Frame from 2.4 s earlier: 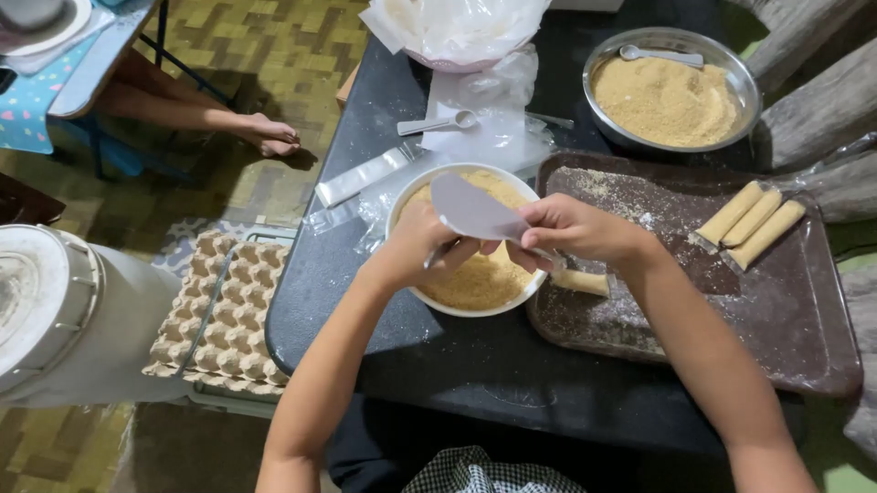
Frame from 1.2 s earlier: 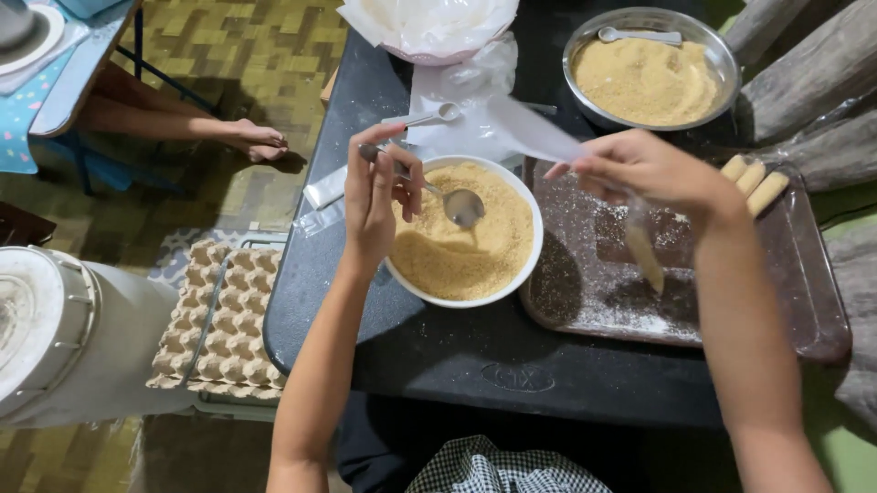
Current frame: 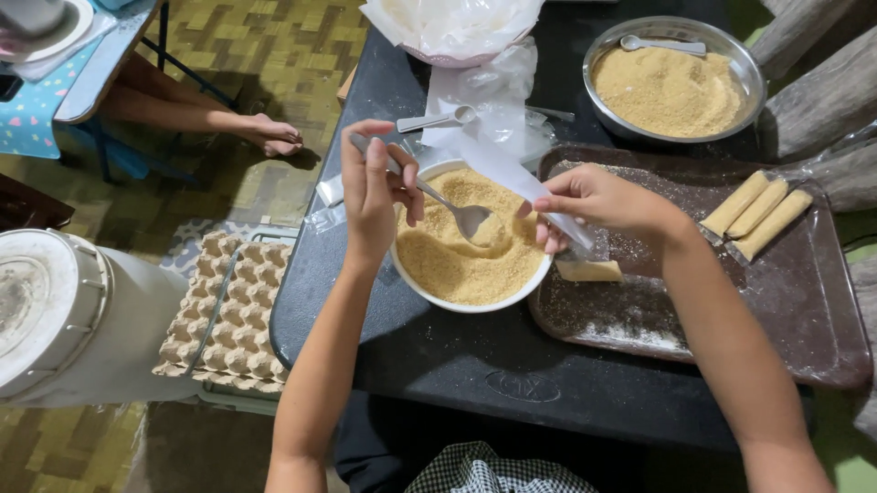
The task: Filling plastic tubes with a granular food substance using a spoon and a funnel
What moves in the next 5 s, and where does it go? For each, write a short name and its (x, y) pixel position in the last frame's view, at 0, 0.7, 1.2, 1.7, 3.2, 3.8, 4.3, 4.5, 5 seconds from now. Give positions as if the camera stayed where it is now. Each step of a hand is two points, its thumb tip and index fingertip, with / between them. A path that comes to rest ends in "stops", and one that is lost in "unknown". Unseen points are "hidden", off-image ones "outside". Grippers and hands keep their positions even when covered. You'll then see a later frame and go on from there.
metal spoon: (434, 194) (405, 175) (427, 176) (409, 170) (380, 146) (394, 149) (398, 151) stops
white paper funnel: (518, 181) (511, 222) (518, 224) (508, 216) (754, 76) (837, 80) (824, 82) (821, 93) (778, 106)
clear plastic tube: (598, 270) (598, 272) (602, 271) (604, 271) (663, 207) (731, 188) (751, 173) (752, 173) (734, 183)
left hand: (369, 142)/(390, 125) (314, 140)/(325, 117) (337, 157)/(354, 127) (298, 174)/(315, 144) (281, 145)/(286, 129) (291, 143)/(302, 127) (299, 142)/(310, 126) (302, 141)/(310, 126) (306, 140)/(317, 127)
right hand: (530, 205)/(533, 232) (523, 237)/(521, 262) (523, 235)/(517, 258) (524, 233)/(519, 257) (711, 152)/(664, 141) (798, 103)/(800, 93) (783, 123)/(788, 96) (783, 127)/(776, 112) (747, 141)/(744, 126)

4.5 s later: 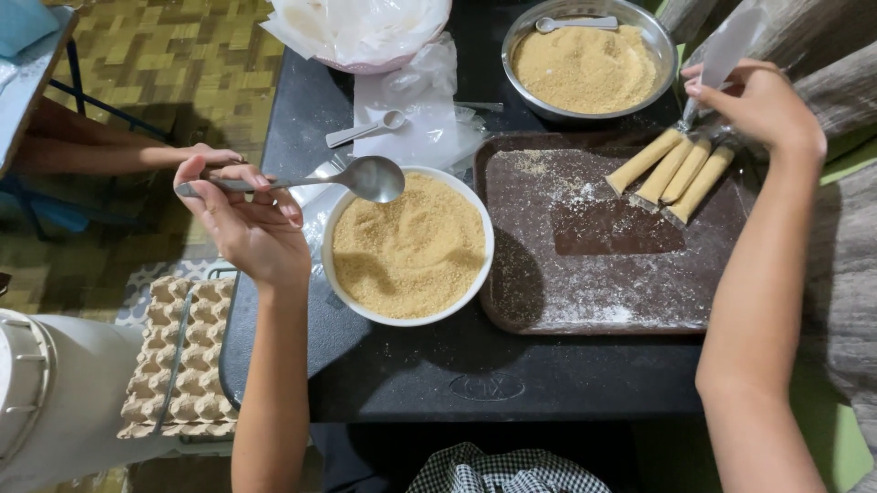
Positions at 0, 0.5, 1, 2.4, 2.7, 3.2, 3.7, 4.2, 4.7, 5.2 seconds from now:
metal spoon: (300, 182) (295, 192) (295, 192) (328, 225) (312, 217) (299, 233) stops
white paper funnel: (722, 55) (685, 73) (739, 37) (591, 71) (538, 71) (498, 110) (435, 209) (413, 239) (421, 352) (479, 446)
clear plastic tube: (654, 151) (636, 165) (625, 165) (589, 208) stops
clear plastic tube: hidden hidden hidden hidden hidden hidden (343, 359) (410, 356) (475, 422) (454, 454)
left hand: (203, 183)/(209, 165) (207, 181)/(217, 165) (210, 180)/(217, 165) (315, 178)/(334, 184) (309, 174)/(323, 167) (328, 300)/(310, 290) (337, 361)/(335, 360) (469, 385)/(470, 382) (518, 378)/(521, 380) (558, 362)/(574, 362)
right hand: (694, 92)/(685, 78) (662, 110)/(659, 95) (701, 59)/(704, 38) (581, 114)/(567, 114) (544, 121)/(522, 113) (505, 155)/(487, 151) (464, 275)/(478, 283) (428, 307)/(392, 279) (457, 382)/(450, 354) (536, 450)/(470, 432)

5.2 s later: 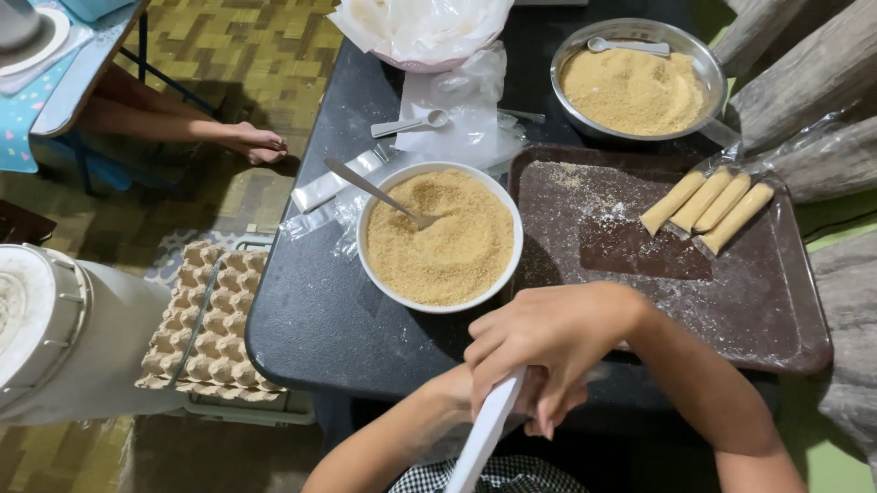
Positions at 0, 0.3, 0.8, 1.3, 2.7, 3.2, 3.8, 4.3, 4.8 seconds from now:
white paper funnel: (486, 427) (519, 283) (606, 154) (507, 80) (411, 67) (438, 61) stops
clear plastic tube: (459, 435) (460, 344) (622, 249) (543, 234) (589, 222) (615, 235) (605, 216) (605, 216) (579, 222)
left hand: (570, 365)/(585, 368) (553, 370)/(570, 365) (519, 227)/(531, 147) (513, 113)/(529, 106) (464, 85)/(459, 83) (490, 86)/(498, 77) (491, 85)/(499, 75) (485, 78)/(498, 71) (484, 75)/(496, 62)
right hand: (542, 438)/(479, 413) (529, 318)/(500, 303) (578, 225)/(532, 187) (552, 171)/(537, 160) (544, 147)/(546, 94) (542, 145)/(542, 121) (548, 135)/(541, 134) (555, 130)/(547, 127) (561, 133)/(540, 124)

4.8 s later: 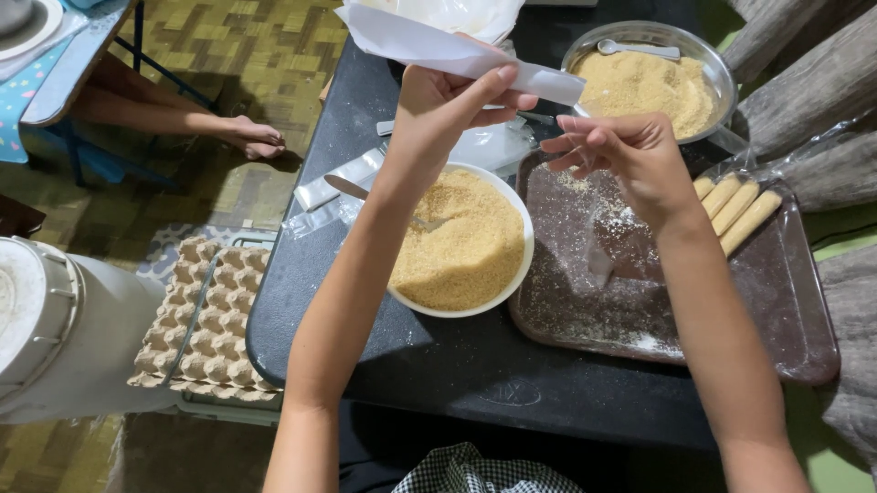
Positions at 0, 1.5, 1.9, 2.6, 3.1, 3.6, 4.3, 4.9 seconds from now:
metal spoon: (363, 193) (363, 193) (363, 193) (363, 193) (363, 193) (416, 181) (382, 169) (373, 178)
white paper funnel: (459, 56) (483, 110) (496, 97) (511, 110) (506, 117) (535, 104) (501, 165) (486, 198)
clear plastic tube: (600, 226) (615, 216) (604, 209) (625, 231) (607, 230) (630, 222) (591, 254) (598, 263)
left hand: (514, 74)/(524, 61) (546, 150)/(553, 136) (550, 148)/(552, 127) (554, 172)/(550, 144) (436, 164)/(416, 121) (394, 170)/(391, 151) (326, 119)/(359, 128) (286, 124)/(320, 129)
right hand: (585, 135)/(562, 125) (565, 165)/(550, 143) (554, 171)/(546, 143) (552, 167)/(532, 163) (564, 145)/(548, 184) (569, 128)/(557, 173) (537, 162)/(549, 207) (519, 195)/(555, 236)

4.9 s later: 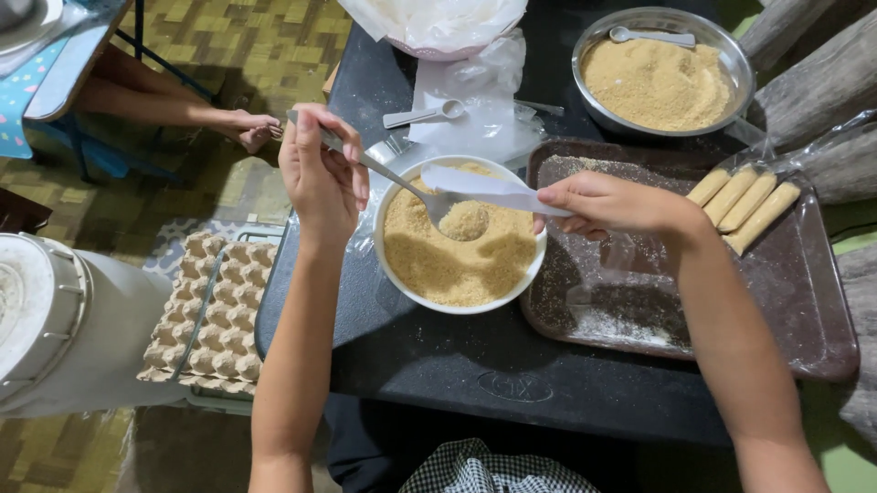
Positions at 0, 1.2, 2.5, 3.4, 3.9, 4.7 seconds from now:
metal spoon: (391, 175) (422, 168) (332, 124) (341, 130) (351, 135) (362, 140)
white paper funnel: (500, 193) (489, 200) (493, 174) (503, 158) (502, 149) (529, 118)
clear plastic tube: (617, 260) (613, 271) (615, 269) (602, 252) (587, 256) (583, 252)
left hand: (295, 118)/(330, 123) (314, 160)/(356, 149) (200, 151)/(223, 129) (232, 138)/(260, 128) (242, 136)/(274, 127) (257, 133)/(287, 124)
right hand: (535, 191)/(571, 232) (531, 190)/(551, 233) (534, 182)/(531, 220) (543, 185)/(531, 214) (544, 183)/(530, 213) (561, 169)/(535, 199)

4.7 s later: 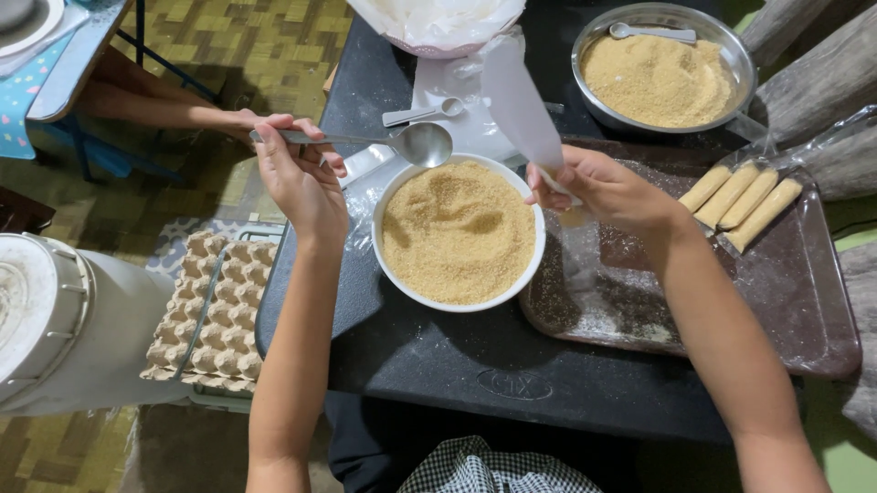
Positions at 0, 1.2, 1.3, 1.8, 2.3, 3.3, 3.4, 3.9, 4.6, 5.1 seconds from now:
metal spoon: (359, 138) (407, 163) (407, 161) (410, 166) (412, 191) (417, 197) (417, 197) (417, 197) (427, 175) (406, 172)
white paper funnel: (526, 115) (831, 121) (824, 44) (840, 76) (803, 57) outside outside outside (527, 140) (506, 160)
clear plastic tube: (581, 249) (672, 212) (682, 183) (678, 177) (668, 180) (706, 244) (719, 252) (729, 242) (642, 250) (623, 247)
left hand: (254, 131)/(285, 123) (335, 142)/(365, 142) (337, 144)/(367, 143) (346, 144)/(374, 146) (378, 146)/(390, 168) (625, 313)/(614, 292) (633, 312)/(619, 317) (623, 344)/(615, 303) (406, 122)/(416, 120) (345, 120)/(369, 132)
right hand: (559, 166)/(533, 196) (854, 68)/(844, 25) (848, 54)/(809, 35) outside/(855, 41) (856, 38)/(781, 41) outside outside outside/(834, 82) (567, 155)/(586, 192) (550, 174)/(571, 209)

